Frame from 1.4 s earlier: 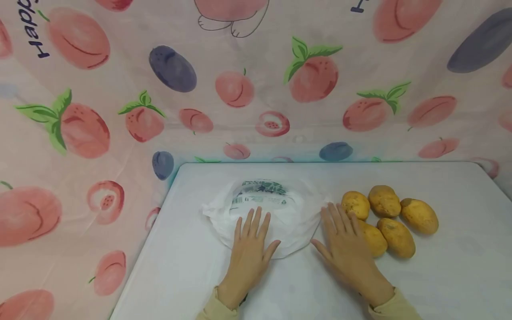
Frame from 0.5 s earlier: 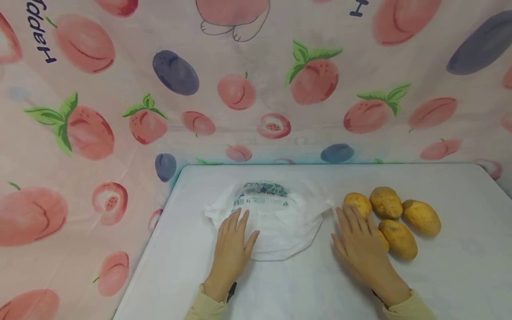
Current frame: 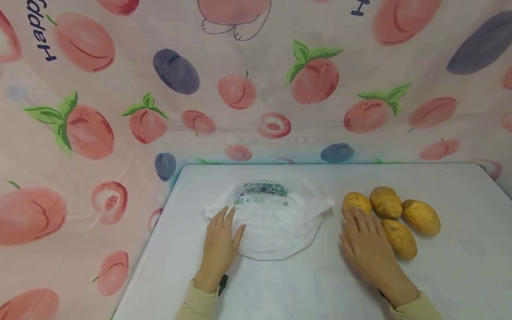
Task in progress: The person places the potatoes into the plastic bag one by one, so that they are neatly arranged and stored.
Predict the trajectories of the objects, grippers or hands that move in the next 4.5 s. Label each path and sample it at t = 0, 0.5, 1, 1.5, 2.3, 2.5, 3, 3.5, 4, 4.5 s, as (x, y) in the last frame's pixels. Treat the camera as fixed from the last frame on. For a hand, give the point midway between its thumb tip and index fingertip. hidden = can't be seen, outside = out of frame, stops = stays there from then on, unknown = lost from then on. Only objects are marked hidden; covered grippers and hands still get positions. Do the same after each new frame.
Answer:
oval yellow potato: (372, 239) (372, 239) (363, 235) (361, 233) (362, 232) (362, 231) (360, 231) (353, 225) (339, 214) (321, 210)
left hand: (241, 216) (232, 213) (225, 208) (221, 205) (220, 202) (221, 204) (221, 207) stops
right hand: (343, 222) (347, 224) (351, 227) (353, 231) (354, 232) (354, 231) (354, 230) (347, 222) (331, 212) (315, 210)

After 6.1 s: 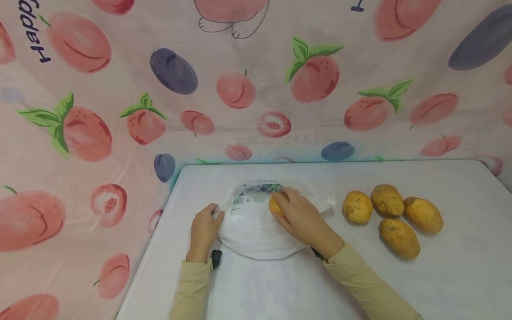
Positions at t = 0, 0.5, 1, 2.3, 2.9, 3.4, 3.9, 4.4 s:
oval yellow potato: (281, 205) (274, 204) (265, 203) (252, 199) (248, 197) stops
right hand: (274, 205) (267, 205) (258, 203) (245, 198) (240, 196) (239, 195) (240, 195) (244, 197)

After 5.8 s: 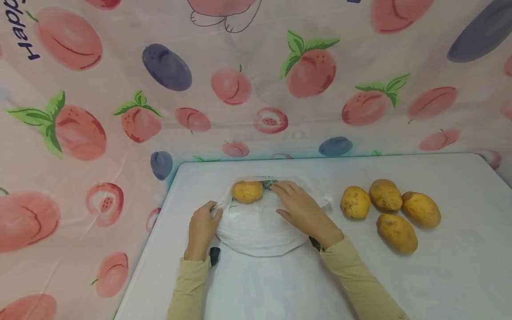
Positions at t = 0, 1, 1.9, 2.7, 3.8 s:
right hand: (275, 199) (305, 199) (330, 197) (342, 207) (342, 196)

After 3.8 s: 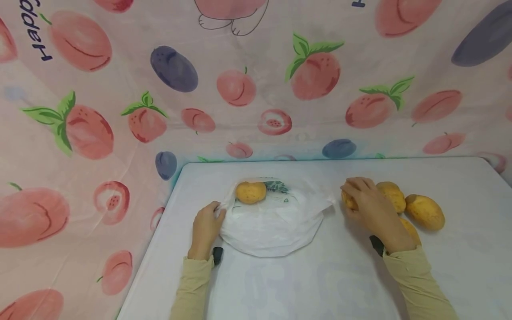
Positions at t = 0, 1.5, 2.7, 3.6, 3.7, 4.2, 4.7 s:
round yellow potato: (355, 197) (328, 192) (297, 204) (280, 200) (280, 199) (279, 195) (276, 194)
right hand: (345, 197) (321, 196) (288, 208) (273, 201) (272, 200) (272, 196) (269, 194)

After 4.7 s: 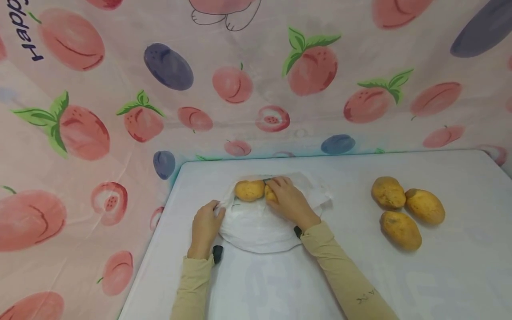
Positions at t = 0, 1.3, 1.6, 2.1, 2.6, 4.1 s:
right hand: (268, 192) (273, 198) (277, 200) (288, 202) (302, 203) (346, 205)

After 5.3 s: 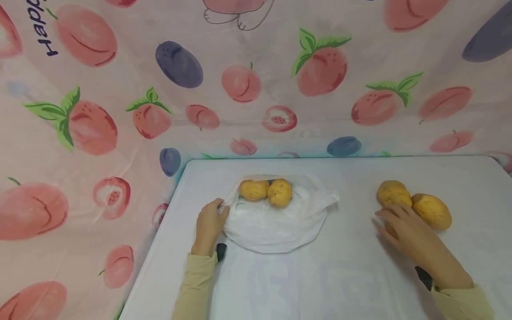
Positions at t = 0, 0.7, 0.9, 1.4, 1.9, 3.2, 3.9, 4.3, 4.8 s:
long brownish-yellow potato: (403, 232) (403, 232) (403, 231) (401, 231) (391, 222) (346, 203) (318, 196) (308, 195) (301, 195)
right hand: (379, 223) (383, 231) (385, 233) (385, 232) (374, 223) (330, 201) (306, 195) (298, 192) (292, 193)

